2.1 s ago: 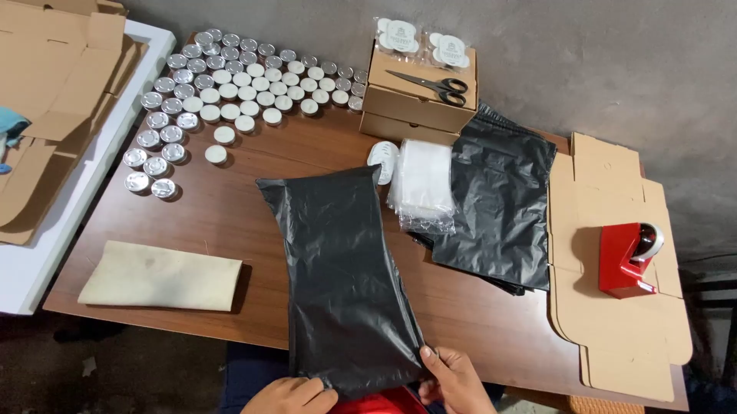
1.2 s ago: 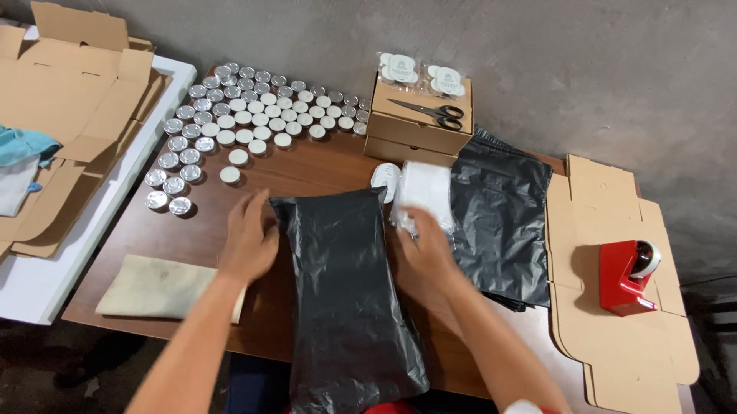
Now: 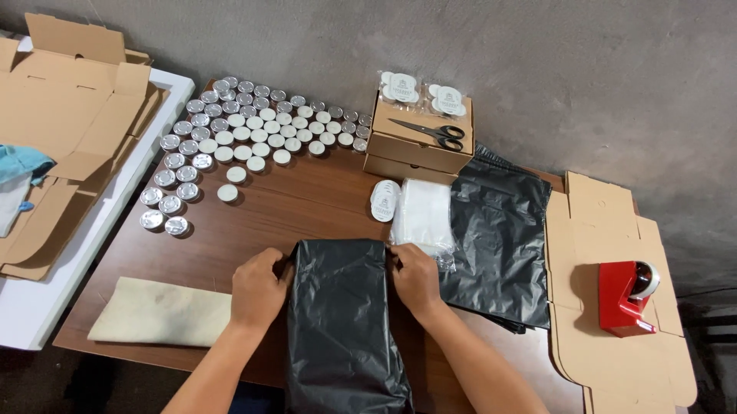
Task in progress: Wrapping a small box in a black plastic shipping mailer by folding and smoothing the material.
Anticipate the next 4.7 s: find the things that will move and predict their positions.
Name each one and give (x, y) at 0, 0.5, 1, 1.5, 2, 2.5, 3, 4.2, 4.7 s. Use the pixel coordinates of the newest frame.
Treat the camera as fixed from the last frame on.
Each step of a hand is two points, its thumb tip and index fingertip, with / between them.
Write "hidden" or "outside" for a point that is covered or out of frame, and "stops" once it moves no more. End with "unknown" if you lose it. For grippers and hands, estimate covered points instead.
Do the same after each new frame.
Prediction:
black plastic mailer with box inside: (342, 324) (341, 336) (352, 312) (350, 317) (353, 325) (348, 327) (350, 330) stops
left hand: (281, 269)/(281, 256) (293, 286)/(294, 296) (297, 250)/(303, 266) (320, 275)/(307, 274) (386, 268)/(384, 233) (386, 257)/(384, 250) (388, 256)/(387, 250) (389, 257)/(387, 250) (391, 262)/(385, 255)
right hand: (393, 257)/(388, 250) (393, 280)/(390, 283) (393, 250)/(385, 246) (381, 267)/(377, 256) (378, 276)/(385, 259) (419, 292)/(419, 269) (660, 313)/(643, 319) (627, 336)/(632, 332) (627, 340)/(627, 344)

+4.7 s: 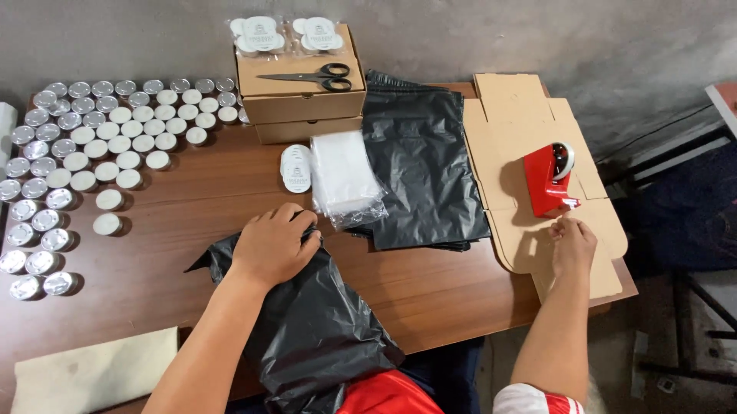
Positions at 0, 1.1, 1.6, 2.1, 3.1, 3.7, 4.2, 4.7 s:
left hand: (317, 232)/(312, 226) (318, 233)/(314, 226) (318, 232)/(313, 225) (324, 237)/(308, 196) (218, 261)/(213, 238) (220, 273)/(217, 266) (258, 253)/(221, 259) (314, 224)/(280, 226)
right hand: (561, 219)/(561, 224) (570, 206)/(567, 222) (558, 216)/(555, 233) (379, 243)/(385, 213) (322, 213)/(317, 191) (324, 229)/(330, 208) (310, 247)/(327, 215) (312, 243)/(323, 215)

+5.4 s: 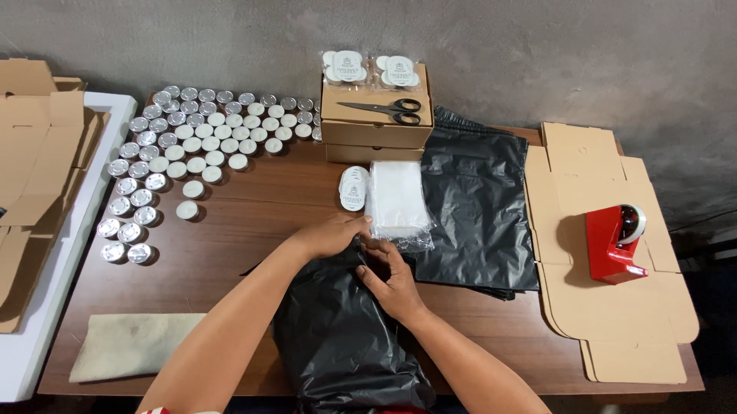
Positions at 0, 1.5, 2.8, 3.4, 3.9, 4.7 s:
left hand: (369, 218)/(369, 239) (368, 210)/(371, 222) (373, 214)/(367, 237) (376, 220)/(371, 237) (375, 221)/(369, 239) (293, 231)/(288, 206)
right hand: (360, 265)/(366, 245) (376, 238)/(374, 253) (360, 246)/(363, 264) (365, 256)/(372, 275) (387, 310)/(397, 330) (386, 325)/(395, 281)

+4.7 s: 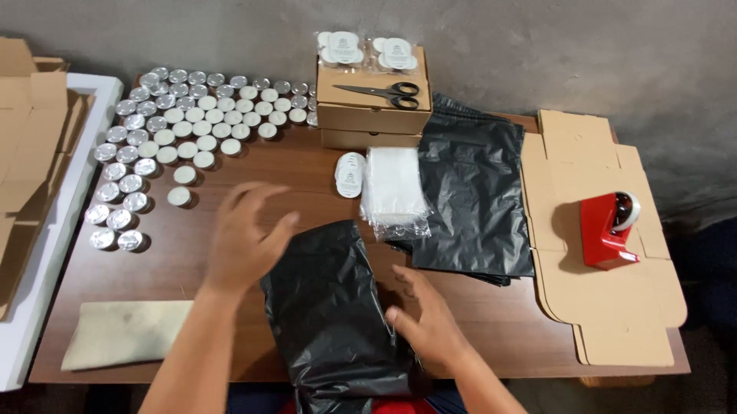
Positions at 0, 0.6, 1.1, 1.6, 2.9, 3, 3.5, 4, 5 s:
black plastic mailer with box inside: (329, 310) (320, 294) (318, 254) (323, 251) (314, 222) stops
left hand: (293, 216)/(287, 191) (253, 273)/(250, 276) (259, 281)/(251, 285) (256, 306)/(249, 279) (269, 277)/(276, 251) (272, 276)/(274, 251) (267, 274)/(269, 255) stops
right hand: (386, 309)/(395, 267) (371, 323)/(348, 286) (330, 322)/(335, 244) (350, 311)/(327, 247) (364, 256)/(350, 224) (355, 270)/(351, 232) (653, 239)/(639, 256) (638, 245)/(637, 248) (612, 272)/(601, 272)

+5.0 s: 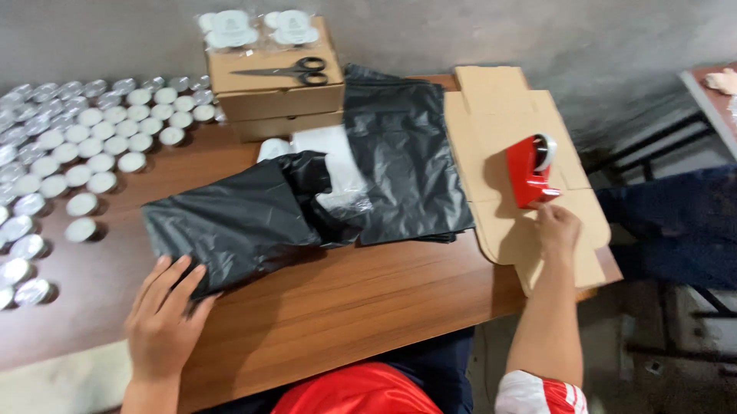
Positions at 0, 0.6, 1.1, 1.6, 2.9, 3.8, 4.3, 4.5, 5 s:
black plastic mailer with box inside: (242, 224) (245, 227) (246, 224) (243, 224) (241, 219) (245, 227) (232, 256) (232, 262) (251, 240)
left hand: (206, 287)/(200, 271) (216, 290)/(203, 267) (213, 289)/(206, 267) (214, 289)/(206, 265) (218, 285)/(208, 268) (172, 270)/(143, 254) (257, 286)/(266, 265) (251, 293)/(262, 276) (248, 318)/(211, 272)
right hand: (543, 208)/(534, 210) (263, 310)/(255, 311) (242, 291)/(245, 296) (244, 288)/(241, 292) (267, 267)/(271, 277) (349, 225)/(347, 247) (319, 290)/(330, 305) (325, 314)/(343, 328) (336, 308)/(359, 206)

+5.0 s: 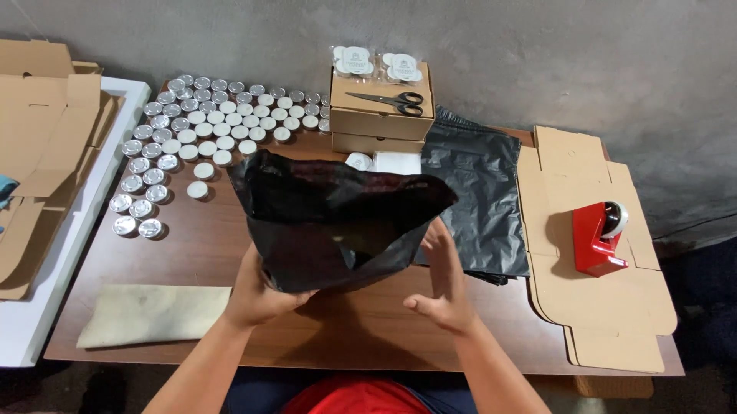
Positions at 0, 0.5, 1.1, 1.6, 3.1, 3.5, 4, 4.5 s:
black plastic mailer with box inside: (336, 224) (341, 233) (341, 229) (343, 237) (330, 221) (339, 236) stops
left hand: (317, 289)/(300, 241) (288, 254)/(273, 240) (260, 209)/(255, 224) (286, 255)/(256, 247) (270, 231)/(249, 200) (255, 251)/(246, 237) (255, 254)/(253, 246) (256, 259)/(248, 246)
right hand: (397, 298)/(437, 215) (402, 267)/(406, 234) (448, 213)/(440, 236) (423, 248)/(431, 227) (418, 235)/(406, 237) (433, 238)/(419, 239) (423, 237)/(404, 236) (420, 239)/(417, 228)

